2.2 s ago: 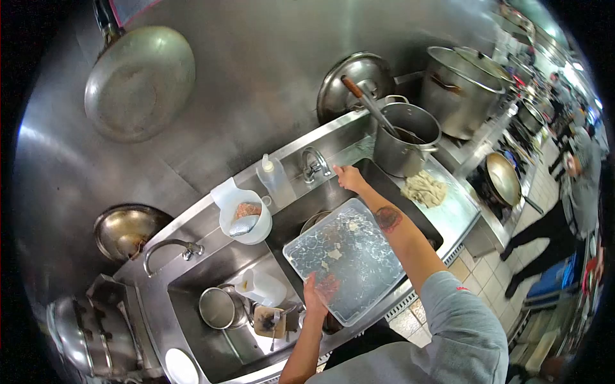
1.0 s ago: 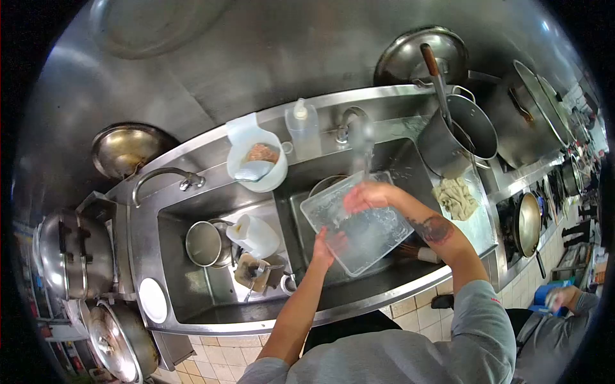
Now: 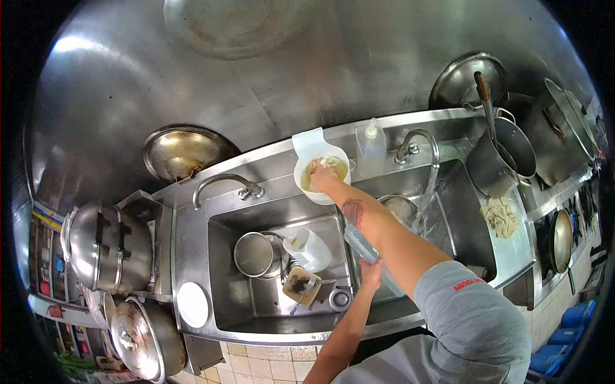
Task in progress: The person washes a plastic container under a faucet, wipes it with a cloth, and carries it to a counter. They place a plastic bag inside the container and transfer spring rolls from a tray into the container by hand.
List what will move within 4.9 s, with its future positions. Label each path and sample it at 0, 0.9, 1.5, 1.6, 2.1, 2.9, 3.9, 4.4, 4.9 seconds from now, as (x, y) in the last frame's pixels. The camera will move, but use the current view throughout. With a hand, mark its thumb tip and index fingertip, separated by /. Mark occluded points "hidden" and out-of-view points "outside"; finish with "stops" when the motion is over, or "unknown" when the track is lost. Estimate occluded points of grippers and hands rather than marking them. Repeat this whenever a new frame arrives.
clear rectangular plastic container: (371, 256) (395, 251) (387, 254) (387, 254) (386, 254) (387, 249) stops
silvery blue scrubbing sponge: (328, 163) (378, 241) (376, 239) (374, 245) (372, 245) (387, 233) (374, 237) (405, 244) (381, 237)
left hand: (381, 257)/(371, 251) (378, 256)/(366, 231) (371, 266)/(356, 242) stops
right hand: (316, 180)/(316, 177) (375, 250)/(378, 237) (378, 247)/(377, 237) (374, 247)/(374, 238) (377, 245)/(376, 238) (387, 234)/(386, 228) (377, 245)/(374, 234) (403, 247)/(403, 241) (384, 241)/(381, 236)

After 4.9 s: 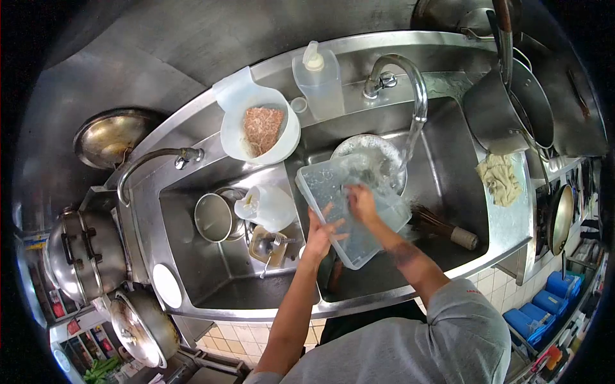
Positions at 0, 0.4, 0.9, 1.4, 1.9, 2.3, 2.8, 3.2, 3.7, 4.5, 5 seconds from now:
clear rectangular plastic container: (353, 210) (361, 212) (363, 215) (353, 211) (376, 226) (410, 235) (422, 245) (438, 219) (431, 238) (435, 220) (414, 233)
silvery blue scrubbing sponge: (349, 191) (319, 190) (339, 180) (339, 213) (377, 176) (462, 176) (449, 191) (430, 235) (473, 178) (430, 212) (462, 188)
left hand: (334, 230)/(315, 202) (337, 231)/(323, 203) (337, 230)/(323, 200) (339, 228)/(323, 192) (371, 233)/(359, 189) (403, 242)/(406, 196) (400, 256)/(408, 215) (399, 259)/(408, 225) (392, 290)/(398, 248) (393, 265)/(409, 234) (384, 287)/(386, 245)
right hand: (353, 196)/(349, 189) (313, 192)/(313, 185) (338, 182)/(336, 174) (336, 210)/(330, 206) (363, 178)/(374, 172) (446, 181)/(439, 181) (464, 171)/(452, 171) (446, 209)/(434, 202) (468, 167)/(457, 172) (433, 195)/(424, 191) (457, 184)/(448, 189)

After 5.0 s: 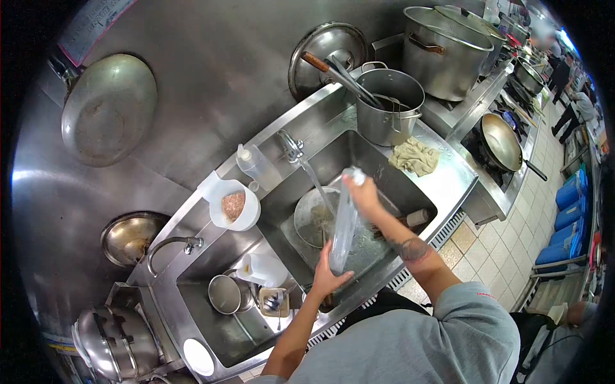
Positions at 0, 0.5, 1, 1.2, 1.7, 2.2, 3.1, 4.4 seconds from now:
silvery blue scrubbing sponge: (356, 177) (356, 187) (356, 225) (364, 179) (334, 230) (356, 185) (331, 230) (319, 223)
left hand: (348, 270)/(330, 239) (345, 267)/(333, 233) (338, 262)/(326, 234) (343, 269)/(328, 242) (332, 244)/(315, 217) (336, 260)/(321, 238) (325, 242)/(310, 219) (328, 241)/(309, 222)
right hand: (344, 176)/(352, 184) (347, 169)/(346, 174) (340, 211)/(339, 213) (359, 163)/(357, 168) (326, 211)/(325, 218) (348, 172)/(347, 175) (320, 214)/(318, 215) (308, 223)/(317, 220)

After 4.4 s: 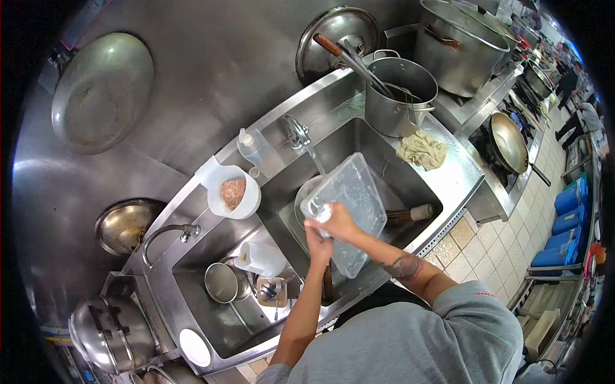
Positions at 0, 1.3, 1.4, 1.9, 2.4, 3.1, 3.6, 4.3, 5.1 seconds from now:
clear rectangular plastic container: (347, 212) (312, 249) (314, 249) (301, 254) (286, 256) (276, 250) (275, 252) (273, 251) (280, 259)
silvery blue scrubbing sponge: (324, 215) (281, 243) (276, 244) (274, 243) (263, 254) (310, 266) (305, 248) (309, 252) (256, 267)
left hand: (332, 233)/(312, 213) (294, 264)/(276, 243) (292, 267)/(275, 246) (282, 271)/(263, 252) (269, 281)/(245, 263) (275, 278)/(242, 263) (274, 278)/(241, 263) (270, 280)/(237, 264) (265, 284)/(237, 270)
right hand: (312, 215)/(322, 212) (280, 240)/(274, 232) (277, 247)/(268, 241) (273, 241)/(271, 233) (263, 254)/(261, 247) (306, 262)/(309, 257) (304, 243)/(302, 237) (304, 248)/(301, 244) (254, 262)/(248, 253)

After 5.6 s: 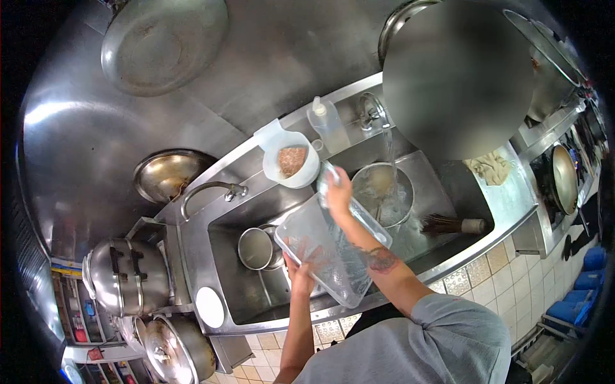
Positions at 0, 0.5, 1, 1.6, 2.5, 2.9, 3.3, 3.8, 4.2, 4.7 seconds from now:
clear rectangular plastic container: (332, 242) (382, 211) (420, 175) (421, 198) (399, 174) (372, 175) (375, 176) (414, 174) (409, 177) (427, 178)
silvery blue scrubbing sponge: (328, 179) (287, 164) stops
left hand: (312, 261)/(288, 240) (365, 192)/(353, 182) (396, 143)/(384, 145) (391, 159)/(379, 149) (373, 151)/(374, 139) (321, 174)/(316, 168) (333, 190)/(336, 186) (376, 148)/(388, 145) (377, 158)/(388, 158) (417, 160)/(413, 173)
right hand: (327, 172)/(330, 168) (380, 145)/(375, 145) (401, 208)/(404, 198) (399, 186)/(401, 193) (381, 133)/(387, 134) (370, 166)/(380, 157) (398, 148)/(389, 147) (380, 164)/(380, 163) (378, 138)/(390, 129) (419, 166)/(435, 137)

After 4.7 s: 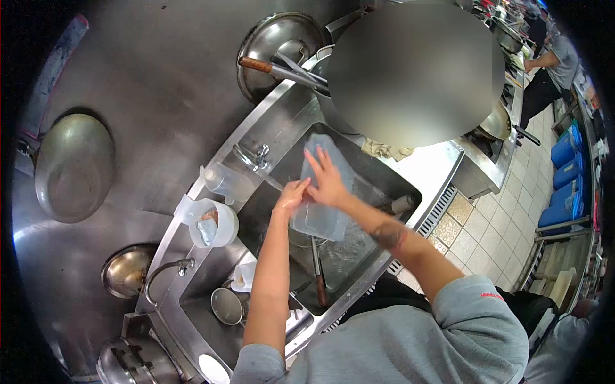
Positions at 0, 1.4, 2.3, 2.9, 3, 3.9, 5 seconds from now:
clear rectangular plastic container: (323, 190) (323, 193) (314, 204) (294, 210) (290, 211) (369, 280) (527, 261)
left hand: (308, 178)/(312, 189) (284, 178)/(271, 172) (293, 196)/(275, 174) (274, 221)/(254, 208) (269, 225)/(251, 213) (339, 313)/(343, 316) (510, 273)/(519, 270)
right hand: (308, 185)/(310, 152) (314, 245)/(316, 235) (250, 169)/(252, 173) (253, 150)/(265, 157) (252, 151)/(265, 155) (428, 252)/(420, 237) (568, 264)/(563, 258)

